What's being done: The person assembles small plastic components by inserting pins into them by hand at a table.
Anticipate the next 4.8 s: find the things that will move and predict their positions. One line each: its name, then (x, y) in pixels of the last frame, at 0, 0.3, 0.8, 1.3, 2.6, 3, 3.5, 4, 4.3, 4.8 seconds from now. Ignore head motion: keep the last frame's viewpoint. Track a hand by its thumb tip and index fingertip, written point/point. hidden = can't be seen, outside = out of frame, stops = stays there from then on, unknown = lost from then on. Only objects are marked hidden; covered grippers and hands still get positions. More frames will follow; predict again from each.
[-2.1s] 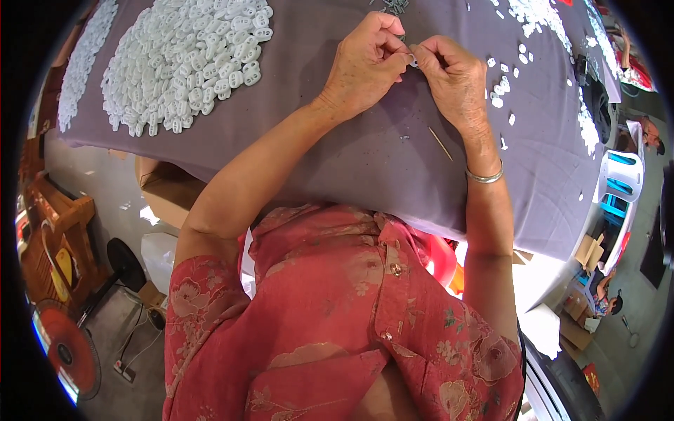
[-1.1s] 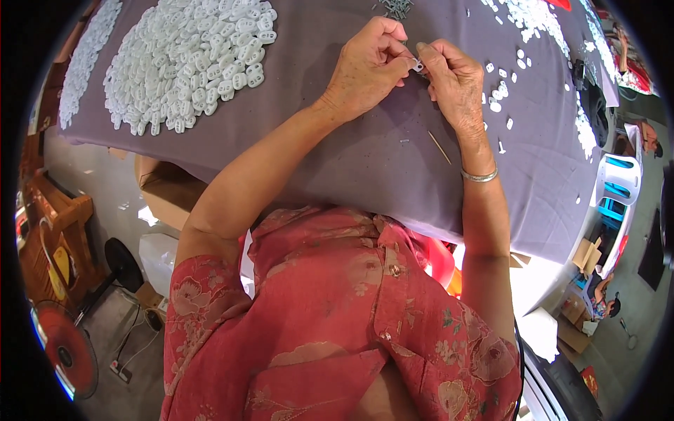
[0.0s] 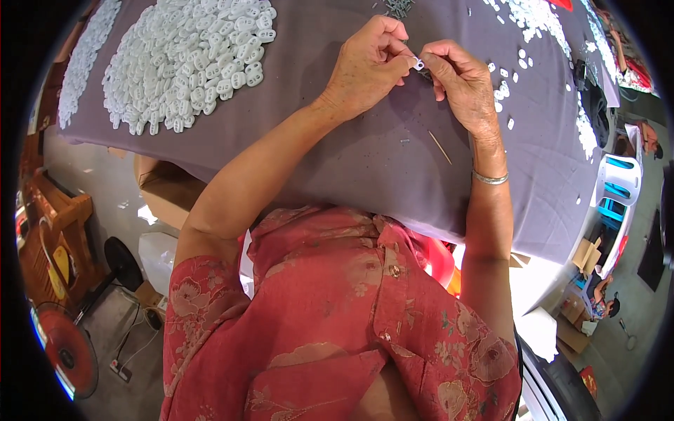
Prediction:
small white plastic piece with holes: (418, 64) (418, 65) (412, 64) (418, 64) (413, 49) (406, 49) (410, 56) (411, 58) (415, 59) (417, 56)
small white plastic cap piece: (498, 106) (498, 106) (498, 106) (498, 106) (498, 106) (498, 106) (498, 106) (496, 106) (498, 96) (442, 42)
left hand: (413, 60)/(405, 36) (412, 61)/(404, 40) (409, 60)/(398, 38) (412, 60)/(403, 39) (406, 49)/(400, 25) (402, 50)/(401, 22) (402, 54)/(402, 27) (403, 56)/(405, 29) (408, 58)/(408, 29) (410, 55)/(410, 30)
right hand: (426, 55)/(421, 56) (426, 54)/(420, 55) (421, 53)/(420, 56) (431, 50)/(423, 58) (415, 53)/(412, 53) (409, 57)/(408, 58) (513, 102)/(513, 97) (493, 110)/(498, 103) (493, 97)/(494, 89) (450, 44)/(439, 34)

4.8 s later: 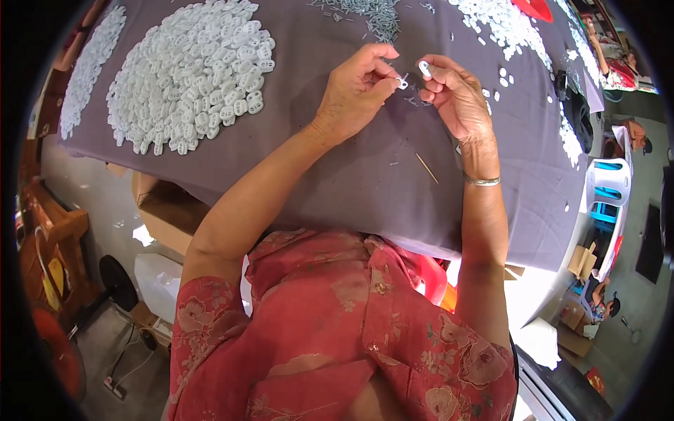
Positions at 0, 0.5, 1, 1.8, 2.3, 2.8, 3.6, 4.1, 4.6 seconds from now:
small white plastic piece with holes: (402, 83) (403, 87) (401, 87) (401, 87) (401, 87) (399, 86) (397, 82) (399, 90) (395, 95)
small white plastic cap piece: (424, 68) (418, 71) (413, 72) (410, 74) (407, 75) (402, 77) (400, 76) (402, 85) (398, 92)
left hand: (396, 82)/(396, 58) (397, 85)/(397, 59) (395, 86)/(396, 61) (397, 86)/(397, 59) (396, 85)/(397, 59) (394, 82)/(388, 52) (390, 79)/(375, 52) (394, 85)/(388, 59) (397, 88)/(398, 67)
right hand: (433, 69)/(422, 60) (426, 71)/(416, 63) (420, 72)/(412, 66) (418, 74)/(410, 68) (416, 74)/(407, 68) (408, 77)/(402, 69) (397, 84)/(400, 71) (396, 91)/(400, 79) (391, 96)/(394, 81)

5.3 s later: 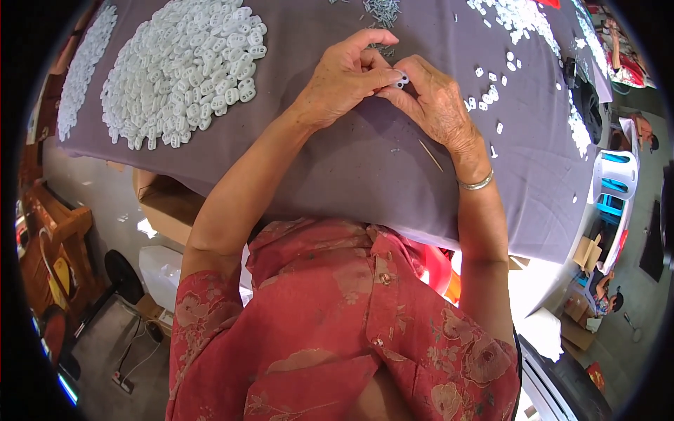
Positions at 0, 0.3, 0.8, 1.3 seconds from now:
small white plastic piece with holes: (399, 83) (400, 89) (400, 93) (392, 98)
small white plastic cap piece: (402, 80) (402, 87) (402, 91) (394, 96)
left hand: (398, 74)/(401, 45) (398, 77)/(408, 47) (395, 80)/(413, 52) (387, 85)/(408, 53)
right hand: (385, 88)/(400, 74) (384, 90)/(408, 86) (386, 94)/(406, 94) (374, 101)/(400, 103)

